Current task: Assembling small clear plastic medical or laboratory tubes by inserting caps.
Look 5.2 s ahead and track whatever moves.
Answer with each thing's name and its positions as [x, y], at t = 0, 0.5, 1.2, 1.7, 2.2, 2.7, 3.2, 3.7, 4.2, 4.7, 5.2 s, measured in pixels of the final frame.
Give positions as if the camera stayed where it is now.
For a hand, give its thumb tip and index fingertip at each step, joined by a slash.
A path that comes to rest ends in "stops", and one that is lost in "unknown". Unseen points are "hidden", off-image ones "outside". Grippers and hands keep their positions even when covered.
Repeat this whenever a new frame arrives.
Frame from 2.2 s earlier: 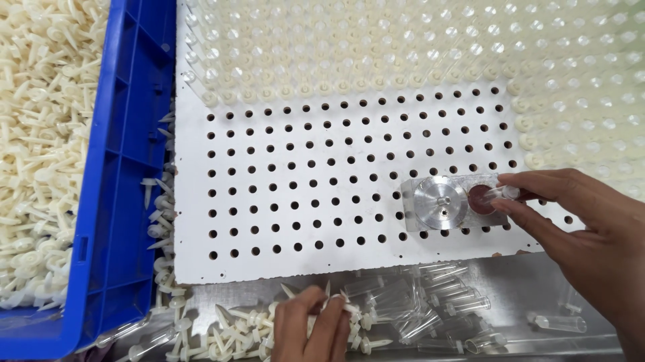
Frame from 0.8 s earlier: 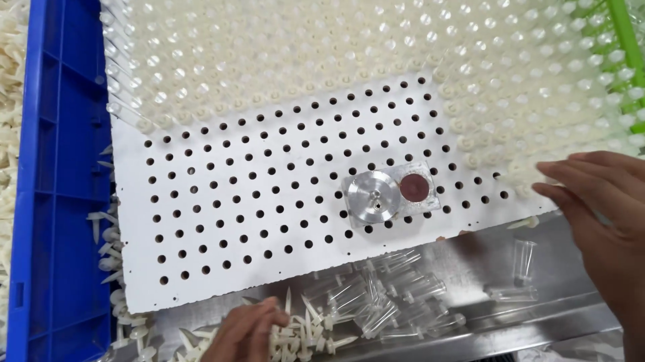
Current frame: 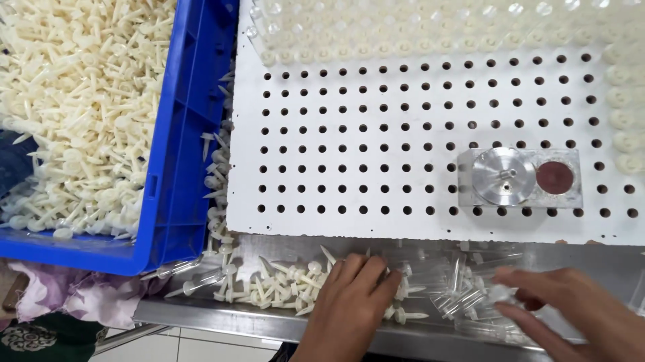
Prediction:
clear plastic tube: [498, 298] [463, 296] [463, 281] [491, 275] [610, 220] [597, 175] [609, 187] [491, 282] hidden hidden hidden
cream spike cap: hidden [429, 304] [429, 301] [322, 201] [349, 200] [370, 199] [429, 249] [453, 280] hidden hidden hidden
left hand: [379, 295]/[392, 271] [424, 313]/[424, 292] [424, 311]/[423, 294] [314, 222]/[324, 194] [361, 200]/[360, 189] [374, 208]/[370, 197] [408, 246]/[412, 241] [439, 283]/[443, 276] [405, 272]/[402, 246] [351, 260]/[349, 235] [373, 281]/[374, 267]
right hand: [506, 315]/[497, 282] [462, 322]/[440, 299] [464, 307]/[446, 283] [486, 289]/[487, 252] [601, 247]/[622, 215] [618, 188]/[621, 152] [625, 209]/[633, 178] [517, 289]/[515, 269] outside [619, 285]/[612, 268] [562, 285]/[556, 245]

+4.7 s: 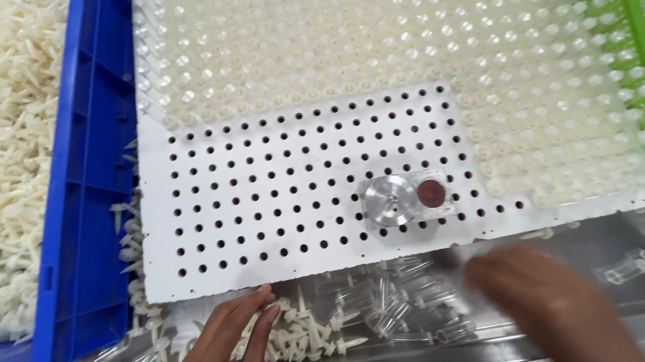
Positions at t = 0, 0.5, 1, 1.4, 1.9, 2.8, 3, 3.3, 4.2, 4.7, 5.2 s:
clear plastic tube: hidden [456, 265] [442, 190] [437, 183] [440, 246] [459, 250] [566, 204] hidden hidden hidden hidden
cream spike cap: hidden hidden hidden [306, 285] [349, 300] [428, 253] [538, 201] hidden hidden hidden hidden
clear plastic tube: hidden hidden hidden hidden hidden hidden hidden hidden [454, 204] [433, 183] [379, 313]
left hand: [273, 310]/[267, 286] [305, 324]/[304, 309] [302, 300]/[302, 276] [303, 294]/[302, 279] [335, 305]/[338, 296] [328, 310]/[320, 285] [292, 306]/[286, 285] [276, 307]/[270, 289] [282, 313]/[287, 291] [286, 309]/[288, 290] [338, 324]/[342, 314]
right hand: [488, 275]/[480, 263] [459, 284]/[447, 250] [458, 197]/[453, 173] [448, 191]/[443, 167] [454, 246]/[447, 224] [479, 258]/[485, 238] [576, 215]/[585, 200] [515, 250]/[511, 232] [464, 221]/[465, 191] [441, 188]/[442, 165] [405, 311]/[395, 290]

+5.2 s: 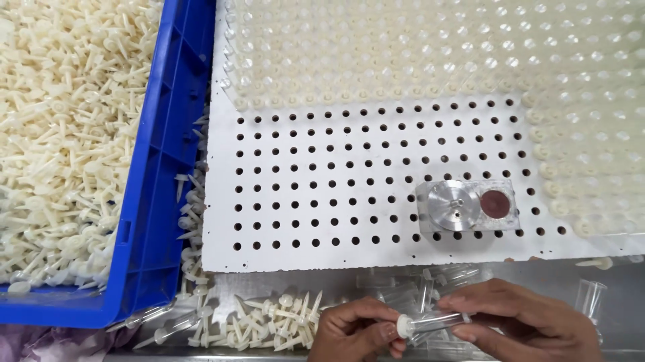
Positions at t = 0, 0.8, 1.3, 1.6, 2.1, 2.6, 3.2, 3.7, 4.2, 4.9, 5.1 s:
clear plastic tube: [438, 323] [459, 328] outside outside [634, 228] [635, 229] [552, 338] [516, 344] [510, 346] outside outside
cream spike cap: [403, 326] [416, 323] [609, 243] [590, 234] [576, 232] [577, 231] [502, 338] [476, 345] [476, 358] [505, 315] [569, 343]
left hand: [390, 326]/[395, 317] [404, 319]/[412, 316] [396, 325]/[397, 300] [391, 325]/[394, 305] [393, 324]/[395, 304] [395, 327]/[398, 307] outside/[477, 319] [477, 352]/[483, 341] [476, 360]/[490, 353] [521, 331]/[514, 316] [567, 346]/[561, 313]
right hand: [468, 326]/[459, 303] [482, 341]/[483, 311] outside outside [644, 230]/outside [637, 221]/outside [576, 341]/[576, 335] [517, 348]/[513, 337] [522, 338]/[514, 325] outside outside

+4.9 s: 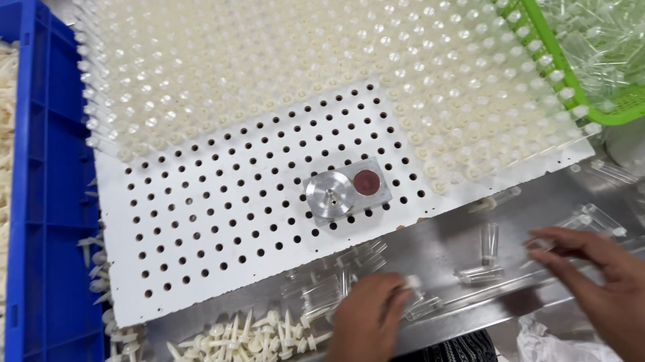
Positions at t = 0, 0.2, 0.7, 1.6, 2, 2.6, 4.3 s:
clear plastic tube: [539, 244] [563, 242] hidden hidden hidden hidden hidden
cream spike cap: [411, 285] [458, 292] [442, 244] hidden hidden hidden hidden
clear plastic tube: hidden hidden hidden [470, 250] [408, 205] [370, 185] [490, 180]
cream spike cap: hidden hidden hidden hidden hidden [298, 323] [463, 191]
left hand: [412, 298]/[407, 285] [442, 299]/[433, 271] [285, 352]/[283, 336] [319, 350]/[319, 341] [320, 344]/[317, 339] [311, 338]/[311, 323] outside/[227, 337]
right hand: [536, 263]/[534, 238] [545, 258]/[548, 233] [390, 339]/[381, 319] [490, 264]/[484, 250] [417, 215]/[415, 188] [377, 189]/[373, 170] [499, 185]/[502, 174]

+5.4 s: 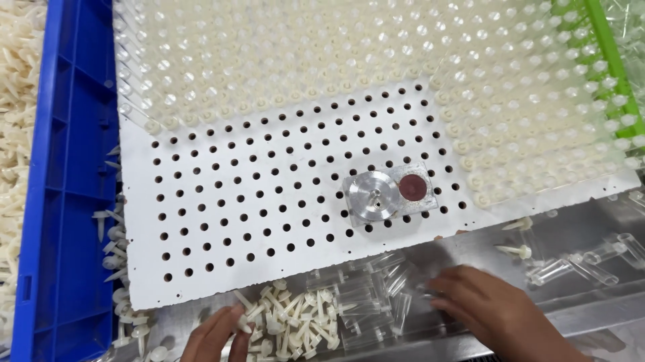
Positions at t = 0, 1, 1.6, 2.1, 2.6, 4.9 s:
clear plastic tube: [427, 293] [466, 216] [428, 184] [386, 294] [390, 290] hidden
cream spike cap: [243, 322] [253, 263] [256, 266] [351, 308] [366, 300] hidden
left hand: [244, 330]/[241, 316] [255, 269]/[250, 258] [257, 274]/[254, 261] [338, 310]/[344, 299] [357, 313]/[355, 303] [220, 329]/[213, 311]
right hand: [447, 316]/[434, 288] [481, 231]/[481, 200] [438, 192]/[434, 170] [411, 296]/[405, 272] [404, 278]/[403, 278] [474, 281]/[464, 263]

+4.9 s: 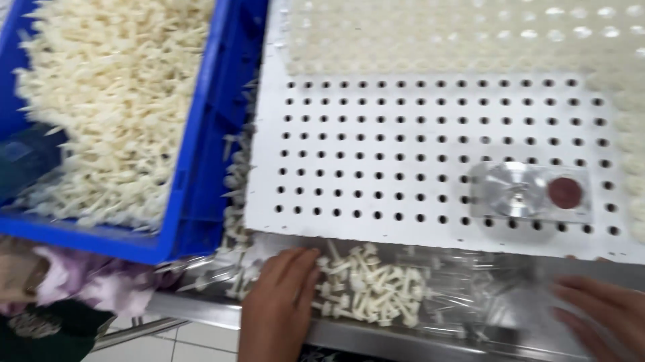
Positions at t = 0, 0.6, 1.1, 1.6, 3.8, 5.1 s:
clear plastic tube: hidden hidden [629, 200] [607, 201] hidden hidden
cream spike cap: hidden hidden hidden hidden [296, 277] [350, 234]
left hand: [316, 271]/[314, 253] [324, 281]/[328, 260] [311, 272]/[314, 263] [335, 284]/[334, 270] [292, 278]/[294, 266] [347, 248]/[349, 231]
right hand: [578, 316]/[571, 293] [511, 307]/[496, 261] outside [626, 221]/[634, 191] [630, 323]/[626, 299] [619, 191]/[633, 169]

